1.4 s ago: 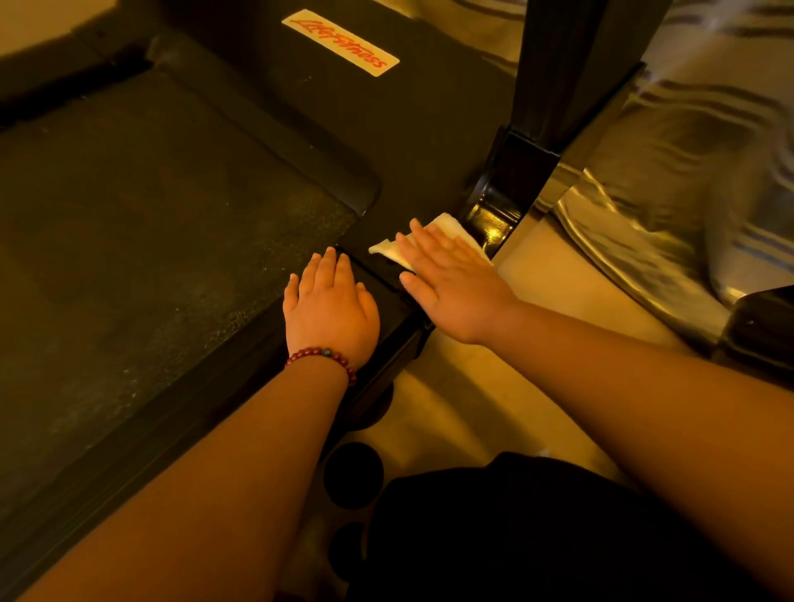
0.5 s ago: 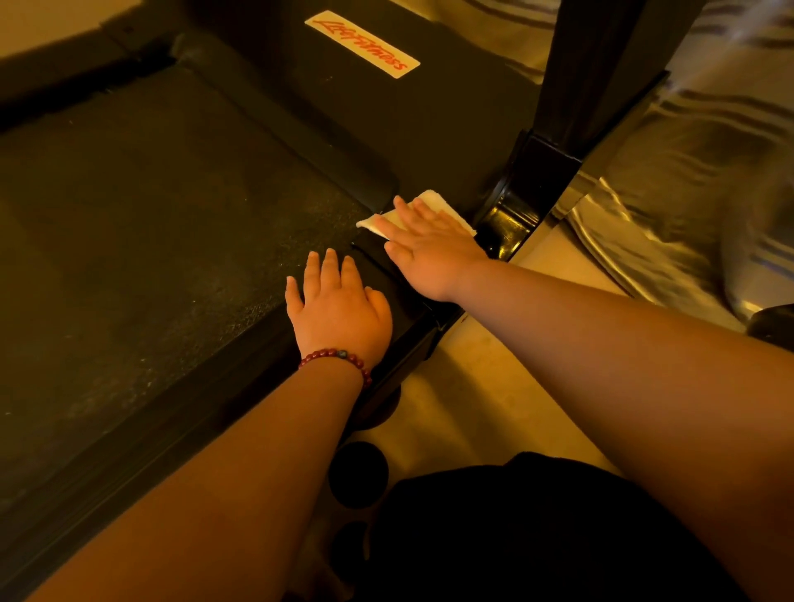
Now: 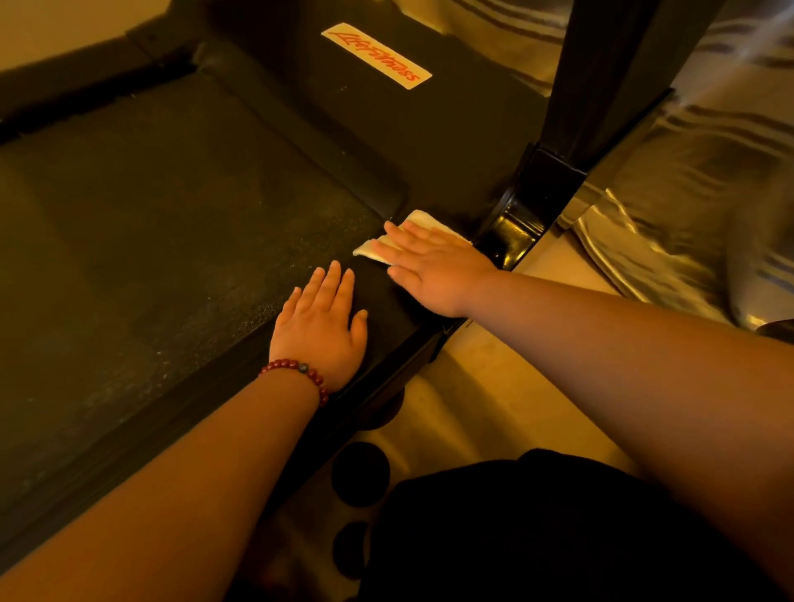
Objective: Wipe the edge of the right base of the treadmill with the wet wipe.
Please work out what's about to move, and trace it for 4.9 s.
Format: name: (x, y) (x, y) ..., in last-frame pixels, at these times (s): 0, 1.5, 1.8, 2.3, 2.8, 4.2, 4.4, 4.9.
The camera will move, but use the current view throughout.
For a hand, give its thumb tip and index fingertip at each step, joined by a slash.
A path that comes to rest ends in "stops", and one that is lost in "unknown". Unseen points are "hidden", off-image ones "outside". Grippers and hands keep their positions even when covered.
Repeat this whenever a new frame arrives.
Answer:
white wet wipe: (412, 238) (368, 276) (361, 271) (352, 282) (363, 280) (357, 326) (389, 307) (372, 324)
left hand: (364, 302)/(346, 260) (333, 326)/(311, 279) (321, 328)/(304, 282) (316, 331)/(296, 289) (311, 335)/(292, 293) (292, 367)/(272, 319) stops
right hand: (389, 264)/(372, 232) (342, 300)/(339, 264) (333, 294)/(331, 263) (324, 311)/(318, 274) (334, 301)/(327, 267) (344, 356)/(314, 320) (369, 330)/(351, 292) (351, 355)/(330, 314)

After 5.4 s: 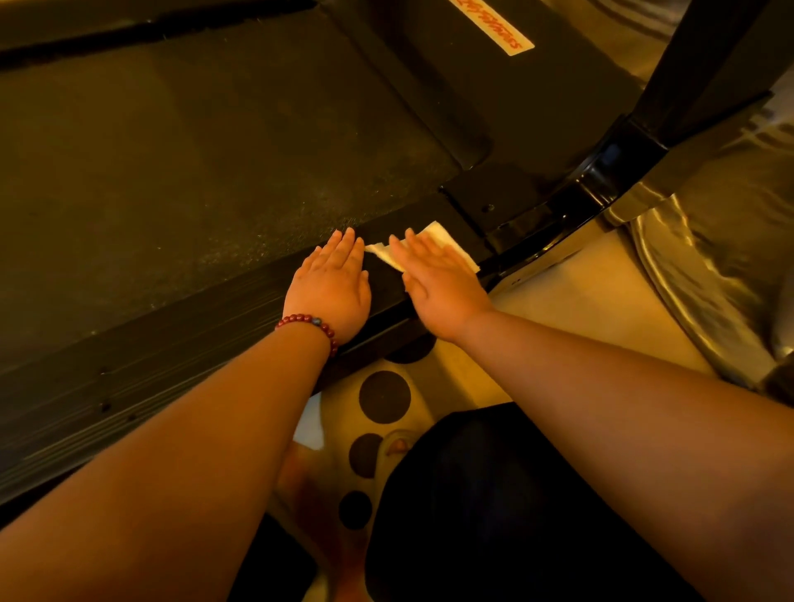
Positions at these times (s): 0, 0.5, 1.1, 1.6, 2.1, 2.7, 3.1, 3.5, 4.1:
white wet wipe: (424, 249) (453, 240) (417, 251) (426, 243) (449, 226) (423, 212) (420, 209) (416, 224) (391, 224)
left hand: (365, 266)/(356, 229) (359, 265)/(348, 231) (358, 273)/(347, 234) (359, 272)/(350, 232) (358, 269)/(350, 228) (357, 266)/(350, 227) (356, 267)/(349, 227) (332, 281)/(321, 240) (327, 283)/(315, 242)
right hand: (405, 270)/(391, 233) (420, 252)/(423, 217) (391, 277)/(384, 239) (400, 269)/(392, 229) (412, 240)/(415, 205) (385, 226)/(388, 196) (383, 222)/(382, 193) (380, 240)/(377, 205) (367, 244)/(356, 210)

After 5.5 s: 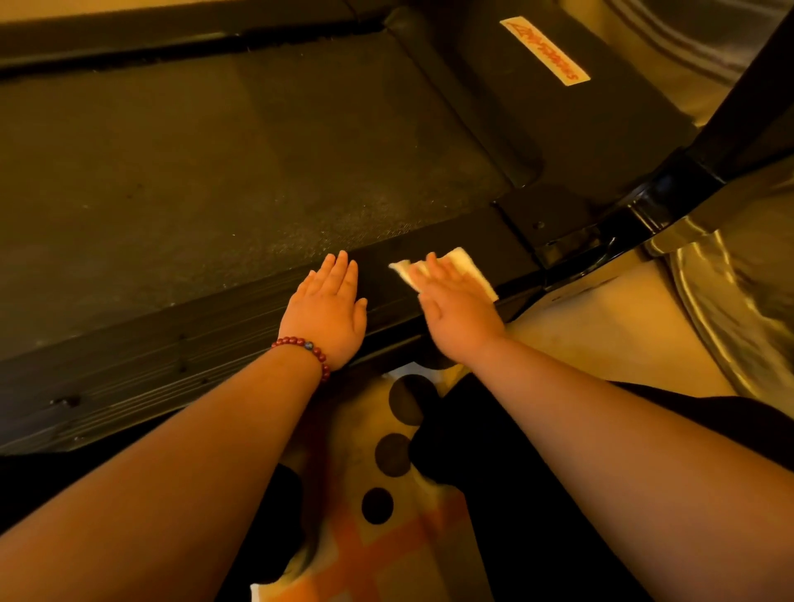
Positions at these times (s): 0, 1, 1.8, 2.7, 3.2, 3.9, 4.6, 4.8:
white wet wipe: (444, 274) (442, 278) (409, 286) (401, 281) (416, 266) (381, 251) (401, 248) (370, 260)
left hand: (363, 293)/(350, 253) (364, 294)/(351, 254) (343, 296)/(329, 257) (335, 295)/(320, 258) (335, 294)/(321, 258) (335, 294)/(320, 258) (329, 297)/(314, 259) (321, 302)/(306, 263)
right hand: (425, 287)/(411, 253) (425, 283)/(422, 259) (394, 304)/(381, 273) (393, 297)/(372, 270) (406, 278)/(390, 247) (369, 264)/(352, 233) (388, 266)/(374, 223) (368, 275)/(343, 242)

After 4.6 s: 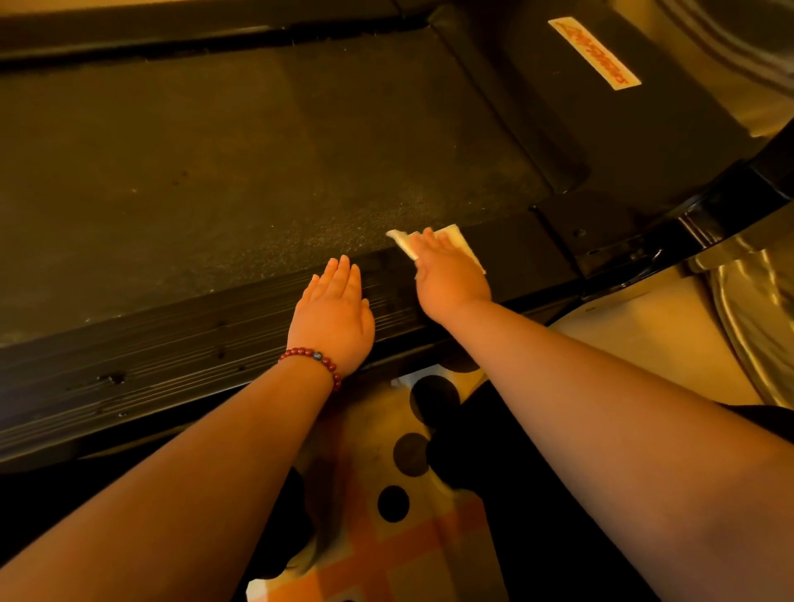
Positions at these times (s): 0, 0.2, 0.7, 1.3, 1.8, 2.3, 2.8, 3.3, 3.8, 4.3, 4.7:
white wet wipe: (438, 248) (407, 259) (435, 250) (401, 267) (396, 274) (438, 281) (461, 297) (418, 307) (398, 316) (382, 306) (373, 296)
left hand: (366, 294)/(353, 255) (358, 298)/(345, 259) (354, 301)/(341, 261) (352, 304)/(341, 264) (343, 318)/(328, 276) (345, 324)/(330, 279) (345, 325)/(330, 280) (345, 325)/(330, 281) (323, 320)/(310, 277) (310, 321)/(292, 278) (308, 320)/(292, 277)
right hand: (424, 266)/(412, 222) (404, 274)/(381, 240) (428, 270)/(408, 219) (392, 285)/(371, 245) (384, 292)/(365, 257) (420, 297)/(412, 256) (440, 306)/(440, 267) (405, 321)/(395, 281) (385, 341)/(366, 302) (369, 320)/(356, 280) (363, 314)/(344, 276)

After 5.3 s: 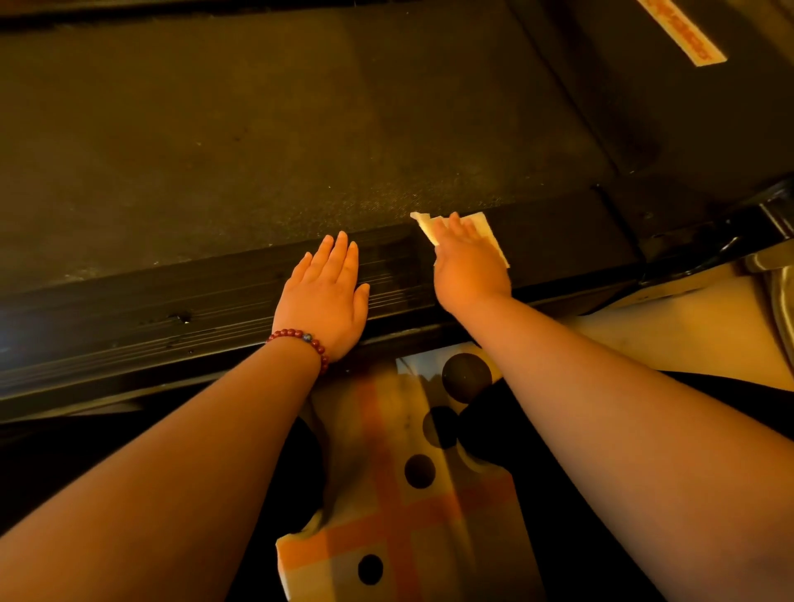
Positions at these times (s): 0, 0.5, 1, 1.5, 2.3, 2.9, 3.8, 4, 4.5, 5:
white wet wipe: (462, 237) (413, 232) (397, 235) (432, 239) (414, 274) (458, 269) (434, 269) (388, 274) (380, 281) (344, 265)
left hand: (365, 278)/(351, 235) (365, 279)/(350, 235) (365, 278)/(349, 235) (365, 279)/(350, 235) (359, 279)/(345, 236) (330, 284)/(309, 243) (329, 284)/(308, 243) (324, 277)/(307, 241) (398, 285)/(386, 241) (377, 276)/(366, 231)
right hand: (443, 250)/(437, 208) (407, 252)/(383, 210) (391, 254)/(368, 215) (426, 254)/(408, 218) (403, 300)/(384, 262) (444, 279)/(442, 242) (414, 280)/(413, 243) (371, 284)/(366, 249) (447, 271)/(444, 244) (414, 269)/(415, 233)

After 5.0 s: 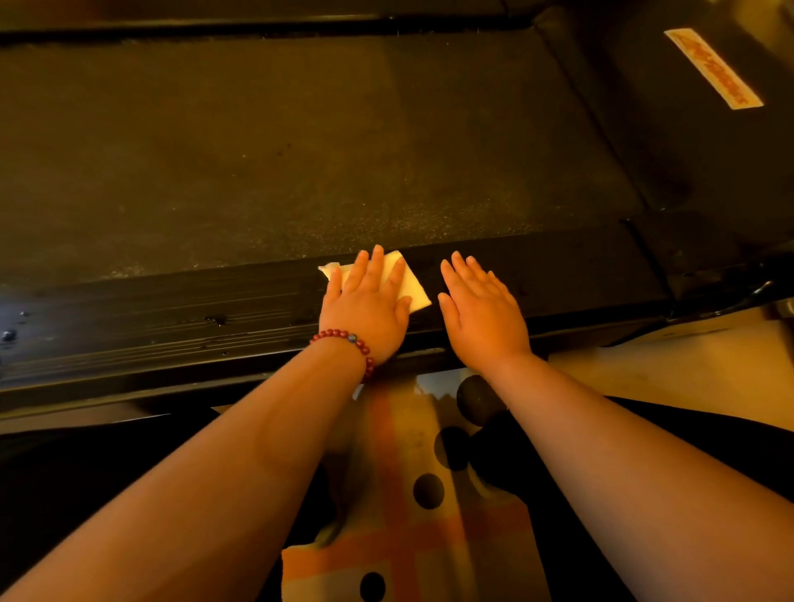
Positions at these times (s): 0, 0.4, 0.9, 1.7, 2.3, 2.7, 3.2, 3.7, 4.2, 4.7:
white wet wipe: (375, 282) (371, 277) (377, 262) (365, 277) (368, 291) (371, 305) (356, 301) (313, 284) (336, 287) (341, 297)
left hand: (407, 294)/(398, 250) (404, 290)/(399, 248) (410, 274)/(409, 231) (398, 292)/(391, 249) (399, 305)/(392, 261) (403, 319)/(399, 274) (387, 314)/(381, 270) (344, 293)/(332, 251) (370, 299)/(362, 255) (374, 311)/(370, 266)
right hand: (443, 290)/(445, 255) (443, 289)/(445, 254) (442, 290)/(446, 254) (442, 290)/(446, 254) (442, 290)/(446, 254) (418, 276)/(419, 244) (415, 284)/(418, 252) stops

